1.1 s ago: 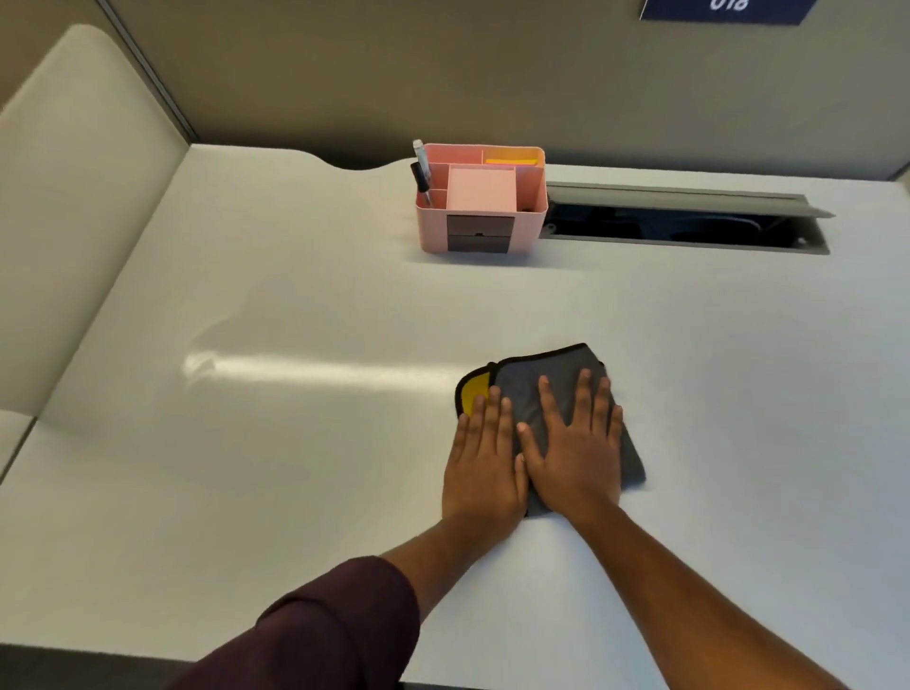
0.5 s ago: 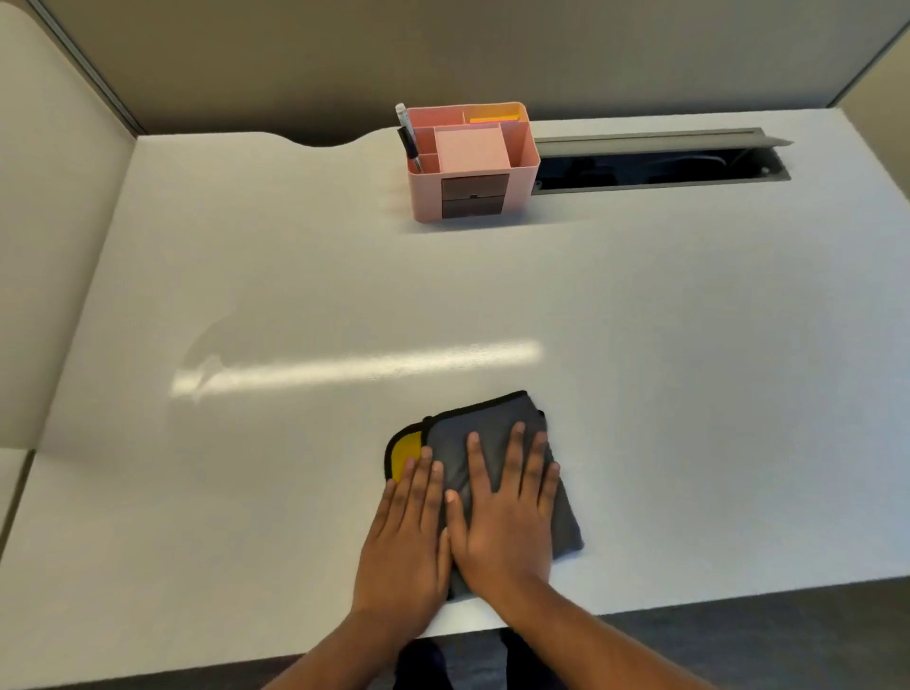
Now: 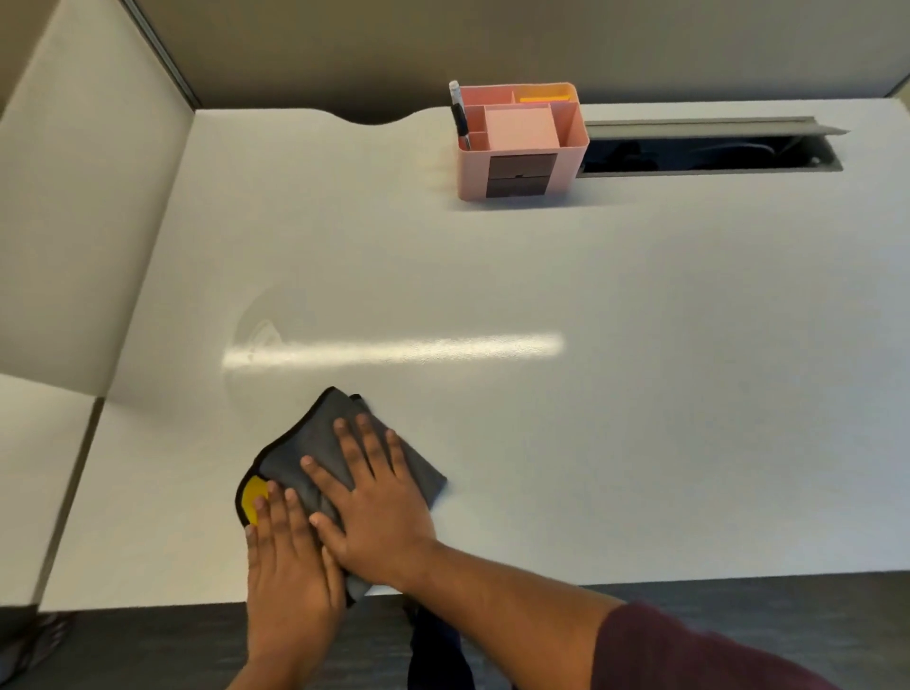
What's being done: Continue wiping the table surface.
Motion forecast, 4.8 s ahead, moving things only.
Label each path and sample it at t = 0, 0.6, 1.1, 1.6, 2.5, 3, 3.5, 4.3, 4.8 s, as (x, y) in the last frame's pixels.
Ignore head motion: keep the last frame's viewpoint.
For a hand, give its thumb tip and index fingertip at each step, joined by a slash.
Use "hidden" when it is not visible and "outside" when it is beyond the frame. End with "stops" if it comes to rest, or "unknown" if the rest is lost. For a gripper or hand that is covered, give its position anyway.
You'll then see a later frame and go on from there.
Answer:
gray and yellow cloth: (337, 484) (658, 450) (449, 297) (267, 395) (577, 419) (588, 420) (648, 391) (802, 170) (746, 215)
left hand: (328, 543)/(292, 498) (624, 461)/(612, 405) (419, 322)/(403, 283) (252, 445)/(217, 412) (543, 440)/(515, 385) (566, 410)/(527, 406) (629, 373)/(603, 362) (735, 182)/(748, 171) (718, 220)/(714, 186)
right hand: (330, 509)/(325, 452) (630, 443)/(651, 395) (427, 298)/(446, 256) (248, 419)/(247, 369) (557, 416)/(584, 368) (610, 389)/(641, 374) (690, 360)/(692, 346) (874, 208)/(862, 180) (778, 204)/(783, 188)

